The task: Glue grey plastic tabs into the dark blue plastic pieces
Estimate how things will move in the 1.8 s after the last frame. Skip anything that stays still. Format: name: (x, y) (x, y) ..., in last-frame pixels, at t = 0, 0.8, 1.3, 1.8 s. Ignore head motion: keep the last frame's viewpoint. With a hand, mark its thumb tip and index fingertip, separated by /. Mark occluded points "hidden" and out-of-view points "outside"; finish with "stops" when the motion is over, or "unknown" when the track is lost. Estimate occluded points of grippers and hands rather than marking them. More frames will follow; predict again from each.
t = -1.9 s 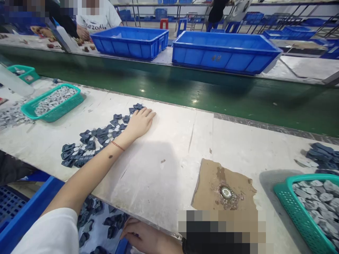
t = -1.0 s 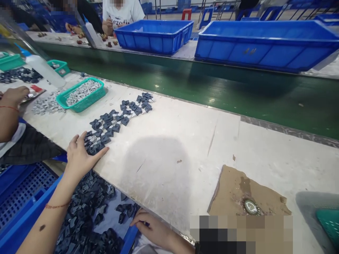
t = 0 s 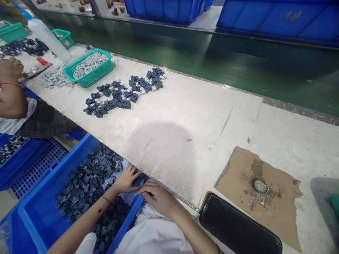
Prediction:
handful of dark blue plastic pieces: (138, 180) (138, 176) (137, 176) (132, 174)
left hand: (140, 186)/(143, 172) (141, 175)/(141, 169) (141, 175)/(141, 169) (137, 174)/(134, 168)

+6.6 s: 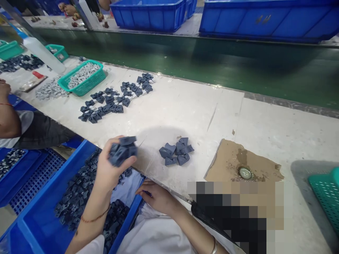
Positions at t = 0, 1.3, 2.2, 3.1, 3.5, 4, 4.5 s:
handful of dark blue plastic pieces: hidden hidden (124, 171) (125, 171) (129, 173) (121, 170) (122, 151)
left hand: (136, 154)/(124, 146) (132, 171)/(125, 163) (130, 168)/(127, 163) (132, 169)/(129, 163) (134, 170)/(132, 164) (125, 165)/(121, 162) (132, 152)/(120, 139)

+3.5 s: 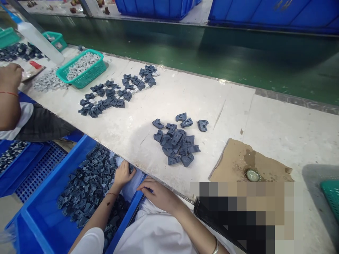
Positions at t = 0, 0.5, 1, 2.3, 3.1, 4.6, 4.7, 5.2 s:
handful of dark blue plastic pieces: (129, 169) (122, 166) (123, 149) hidden hidden hidden hidden hidden
handful of dark blue plastic pieces: hidden hidden hidden (115, 166) (117, 165) (119, 164) (119, 165) (122, 166)
left hand: (135, 166)/(133, 160) (126, 161)/(122, 158) (133, 149)/(121, 136) (123, 163)/(115, 159) (125, 161)/(116, 156) (124, 162)/(119, 159) (123, 162)/(118, 158) (129, 165)/(123, 161)

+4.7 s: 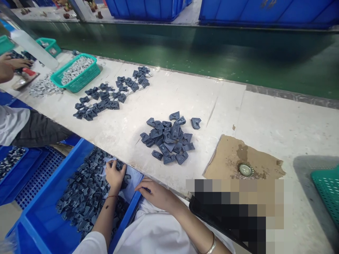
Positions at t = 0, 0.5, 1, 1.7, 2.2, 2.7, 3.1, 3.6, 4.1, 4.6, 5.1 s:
handful of dark blue plastic pieces: (118, 167) (121, 168) (121, 168) (124, 170) (126, 170) (87, 175) (111, 137) (152, 127) (151, 125) hidden hidden
left hand: (122, 163)/(117, 160) (127, 166)/(122, 163) (126, 166)/(121, 163) (130, 168)/(125, 164) (129, 165)/(124, 161) (77, 169)/(79, 163) (105, 130)/(107, 124) (156, 131)/(155, 113) (93, 151)/(85, 143) (136, 190)/(134, 177) (131, 187)/(130, 184)

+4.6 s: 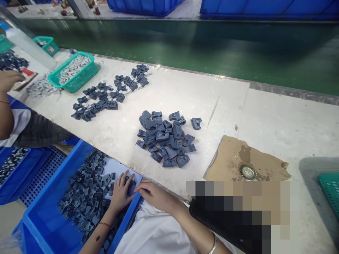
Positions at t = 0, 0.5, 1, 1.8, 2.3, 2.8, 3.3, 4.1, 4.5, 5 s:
handful of dark blue plastic pieces: (126, 183) (126, 185) (123, 186) (110, 179) (113, 180) (112, 180) (117, 181) (116, 179) (118, 178) (117, 176)
left hand: (136, 190)/(134, 177) (131, 187)/(131, 184) (127, 184)/(125, 183) (116, 177)/(105, 171) (122, 176)/(115, 171) (120, 176)/(110, 171) (124, 179)/(118, 171) (123, 177)/(118, 170) (122, 175)/(119, 167) (121, 173)/(118, 168)

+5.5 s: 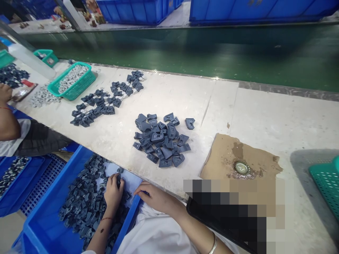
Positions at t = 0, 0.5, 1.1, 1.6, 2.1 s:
handful of dark blue plastic pieces: (117, 183) (118, 187) (122, 184) (106, 181) (144, 121)
left hand: (121, 179)/(119, 174) (125, 183)/(120, 175) (127, 182)/(125, 179) (100, 173)/(103, 168) (149, 123)/(149, 113)

